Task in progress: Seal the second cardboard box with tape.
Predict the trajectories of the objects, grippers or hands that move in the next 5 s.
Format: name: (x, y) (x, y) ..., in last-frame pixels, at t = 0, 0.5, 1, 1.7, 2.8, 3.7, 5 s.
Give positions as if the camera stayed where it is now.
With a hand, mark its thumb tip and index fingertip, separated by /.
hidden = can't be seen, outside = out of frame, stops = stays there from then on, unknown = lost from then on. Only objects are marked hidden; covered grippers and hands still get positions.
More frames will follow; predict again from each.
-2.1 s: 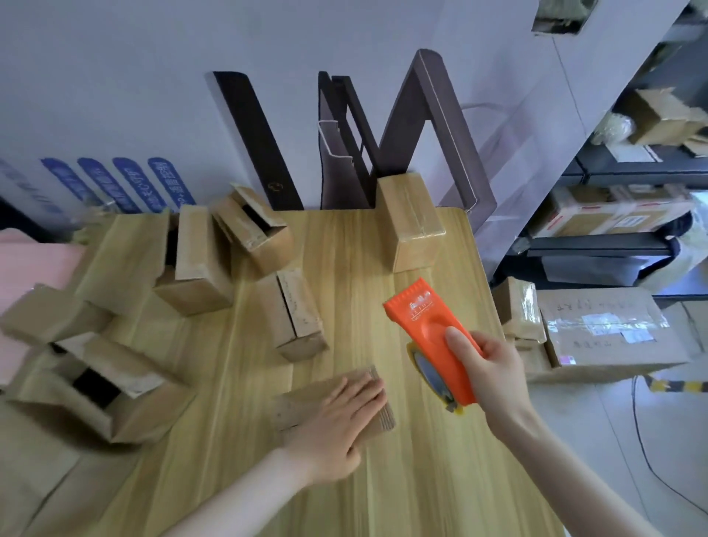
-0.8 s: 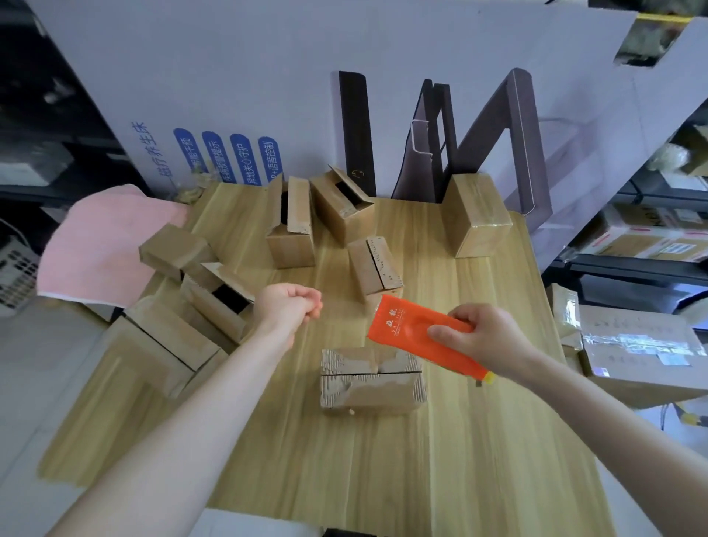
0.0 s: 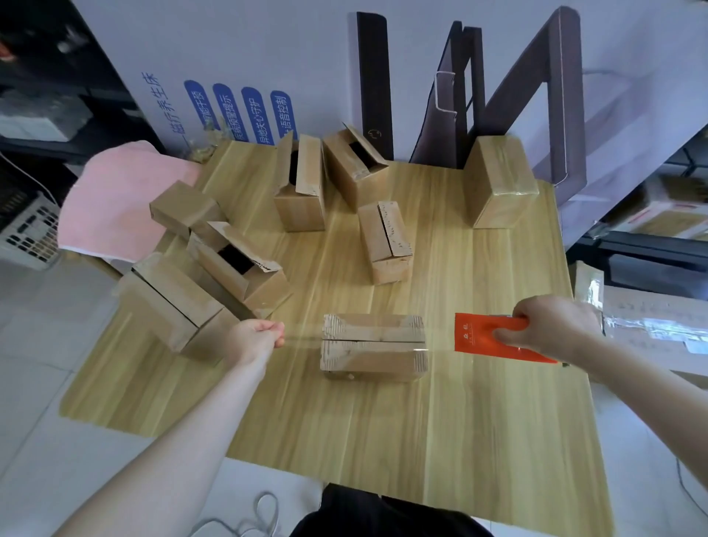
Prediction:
orange tape dispenser: (503, 338) (462, 339) (461, 340) (461, 336) (464, 342) (462, 312) (442, 310)
cardboard box with striped ends: (373, 347) (373, 347) (373, 347) (381, 344) (384, 345) (370, 355) (363, 359)
left hand: (281, 324)/(279, 328) (309, 339)/(309, 341) (306, 333)/(304, 336) (382, 320)/(375, 315) (389, 332)/(376, 317) (353, 344)/(346, 333) (391, 263)/(398, 275)
right hand: (494, 327)/(522, 333) (451, 328)/(476, 332) (452, 329)/(475, 333) (449, 322)/(465, 324) (450, 326)/(456, 339) (474, 302)/(478, 323) (455, 301)/(458, 316)

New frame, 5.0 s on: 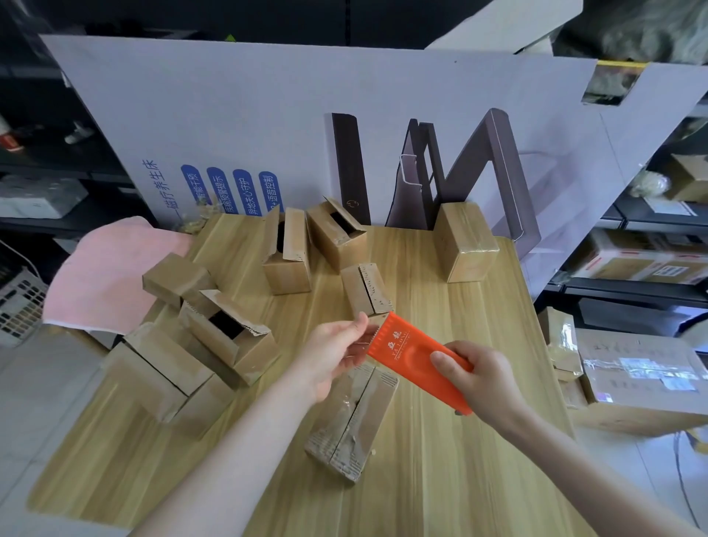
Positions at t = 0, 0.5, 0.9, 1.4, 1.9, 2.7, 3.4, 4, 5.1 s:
orange tape dispenser: (420, 362) (442, 358) (473, 392) (456, 401) (430, 393) (426, 383) (410, 369) (411, 366) (424, 360)
cardboard box with striped ends: (353, 419) (353, 419) (353, 419) (353, 419) (354, 420) (368, 423) (395, 413) (395, 410) (373, 425)
left hand: (371, 322)/(379, 332) (329, 315)/(333, 308) (340, 335)/(340, 334) (343, 350)/(344, 353) (353, 359)/(351, 356) (351, 370)/(348, 372) (356, 358)/(347, 349) (358, 358)/(367, 367) (359, 413)/(341, 403)
right hand: (431, 354)/(434, 367) (452, 352)/(460, 364) (474, 380)/(493, 397) (454, 386)/(475, 402) (424, 377)/(446, 391) (423, 368)/(443, 387) (419, 351)/(431, 384) (420, 350)/(430, 381) (437, 347)/(433, 369)

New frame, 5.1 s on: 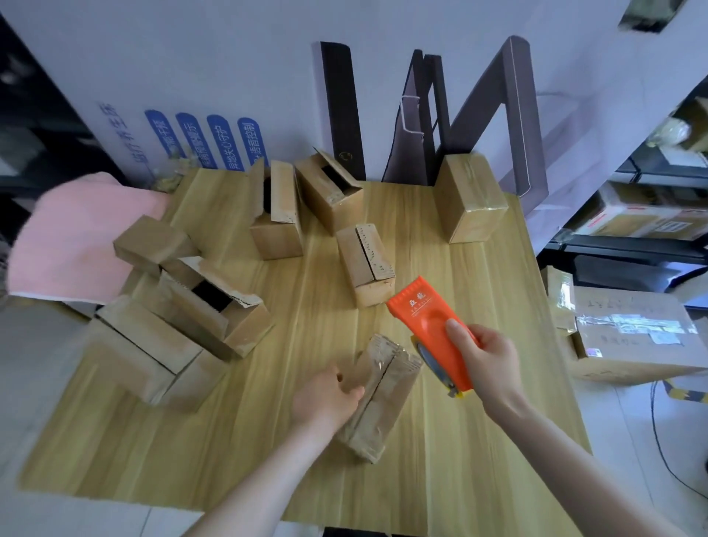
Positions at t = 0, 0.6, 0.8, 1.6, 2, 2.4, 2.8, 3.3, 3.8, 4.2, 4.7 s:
orange tape dispenser: (434, 334) (422, 322) (427, 323) (457, 318) (510, 373) (499, 387) (469, 383) (451, 369) (455, 360) (453, 353) (451, 343)
left hand: (361, 385)/(341, 374) (371, 281)/(385, 283) (367, 272)/(382, 284) (316, 268)/(324, 259) (327, 306)/(330, 301) (351, 326)/(351, 325) (358, 338)/(360, 335) (370, 346)/(364, 336) stops
right hand: (448, 320)/(444, 343) (436, 312)/(437, 325) (438, 313)/(439, 323) (468, 311)/(476, 327) (517, 366)/(525, 379) (499, 373)/(519, 392) (468, 370)/(487, 386) (446, 355)/(469, 369) (441, 353)/(443, 361) (447, 355)/(441, 359) (454, 344)/(439, 338)

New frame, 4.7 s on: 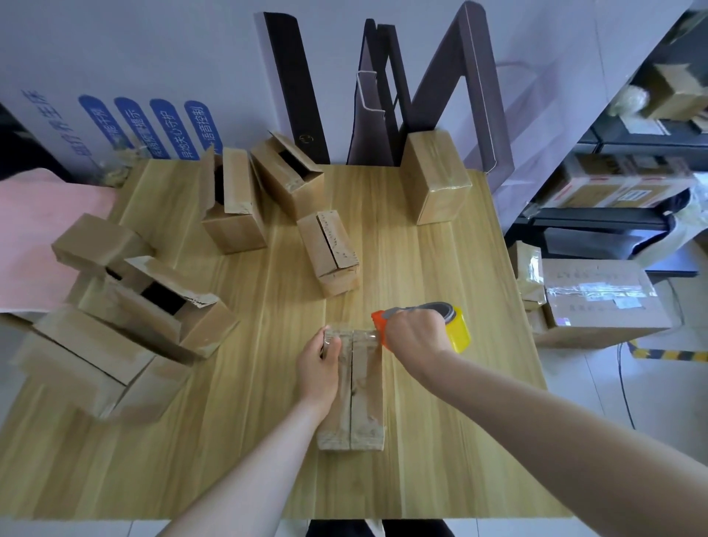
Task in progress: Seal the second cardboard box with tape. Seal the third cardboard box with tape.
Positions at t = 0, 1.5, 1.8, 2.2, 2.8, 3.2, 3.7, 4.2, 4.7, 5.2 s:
orange tape dispenser: (416, 328) (395, 308) (397, 307) (398, 308) (396, 311) (438, 301) (471, 275) (473, 209) (474, 211) (446, 239)
cardboard box with striped ends: (352, 390) (379, 361) (379, 360) (378, 359) (384, 360) (384, 324) (401, 271) (397, 176) (400, 164) (398, 171)
small cardboard box with striped seam: (329, 251) (329, 251) (329, 251) (329, 251) (329, 251) (329, 251) (329, 251) (329, 251) (329, 251) (348, 265)
left hand: (336, 337)/(329, 325) (340, 313)/(334, 309) (346, 309)/(335, 323) (317, 309)/(319, 307) (358, 342)/(339, 304) (374, 336)/(349, 338) (413, 305)/(414, 268) (406, 200)/(408, 171) (418, 178)/(410, 136) (362, 289)/(365, 239)
right hand: (418, 329)/(404, 323) (411, 292)/(414, 327) (412, 290)/(414, 323) (411, 293)/(412, 325) (411, 299)/(410, 329) (457, 295)/(450, 331) (490, 265)/(478, 296) (486, 201)/(478, 219) (488, 205)/(478, 221) (461, 230)/(451, 253)

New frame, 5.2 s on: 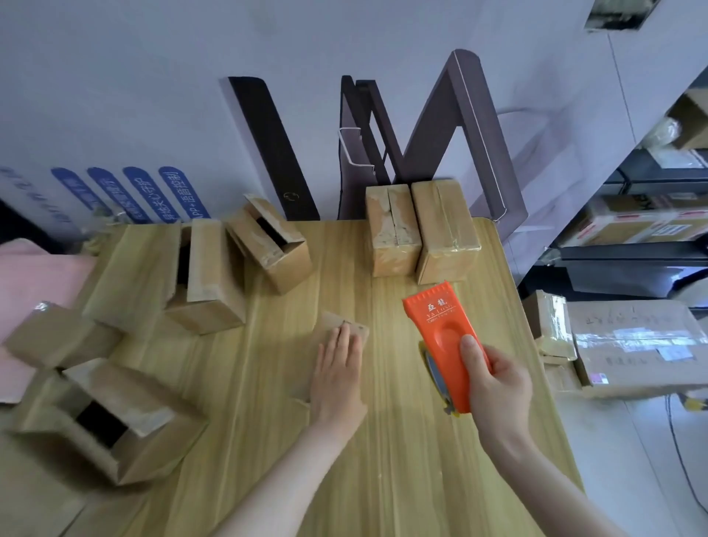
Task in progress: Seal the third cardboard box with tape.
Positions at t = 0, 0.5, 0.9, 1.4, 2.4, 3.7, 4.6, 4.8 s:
orange tape dispenser: (445, 347) (394, 463) (377, 489) (364, 482) (469, 516) (406, 459) (398, 521) (402, 498)
small cardboard box with striped seam: (332, 357) (314, 470) (301, 498) (301, 498) (301, 498) (322, 451) (331, 435) (319, 442)
left hand: (350, 385)/(351, 326) (275, 487)/(344, 476) (300, 402)/(322, 408) (297, 422)/(312, 418) (216, 429)/(221, 421) (296, 415)/(288, 392) (293, 411)/(289, 421) (273, 435)/(266, 441)
right hand: (464, 336)/(452, 366) (416, 451)/(408, 476) (402, 474)/(396, 503) (368, 465)/(386, 497) (467, 495)/(493, 520) (391, 430)/(413, 445) (394, 488)/(421, 521) (406, 478)/(427, 521)

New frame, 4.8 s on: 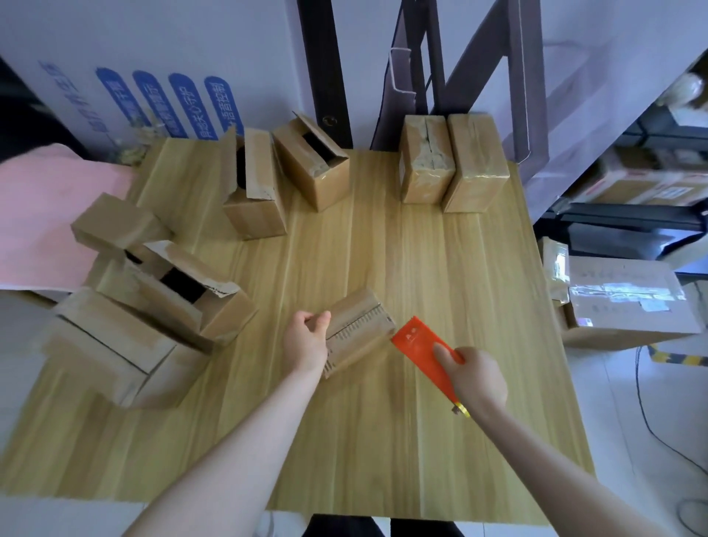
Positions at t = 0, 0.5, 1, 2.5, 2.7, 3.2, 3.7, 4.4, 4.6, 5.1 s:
orange tape dispenser: (431, 360) (430, 327) (429, 330) (441, 323) (435, 322) (406, 324) (402, 318) (394, 304) (396, 325) (405, 308)
small cardboard box with striped seam: (354, 331) (346, 362) (340, 360) (340, 360) (340, 360) (346, 360) (343, 360) (344, 359) (341, 359) (367, 364)
left hand: (324, 312)/(315, 319) (338, 313)/(340, 302) (363, 280)/(376, 276) (286, 295)/(288, 298) (294, 305)/(296, 306) (306, 320)/(300, 314) (332, 321)/(330, 317) (331, 319)/(323, 315) (329, 323)/(325, 322) (345, 356)/(328, 375)
right hand: (437, 345)/(451, 376) (448, 321)/(446, 332) (442, 322)/(449, 332) (437, 306)/(460, 319) (433, 305)/(456, 318) (404, 308)/(425, 322) (392, 304)/(404, 313) (377, 290)/(381, 297) (388, 311)/(407, 323) (420, 286)/(433, 325)

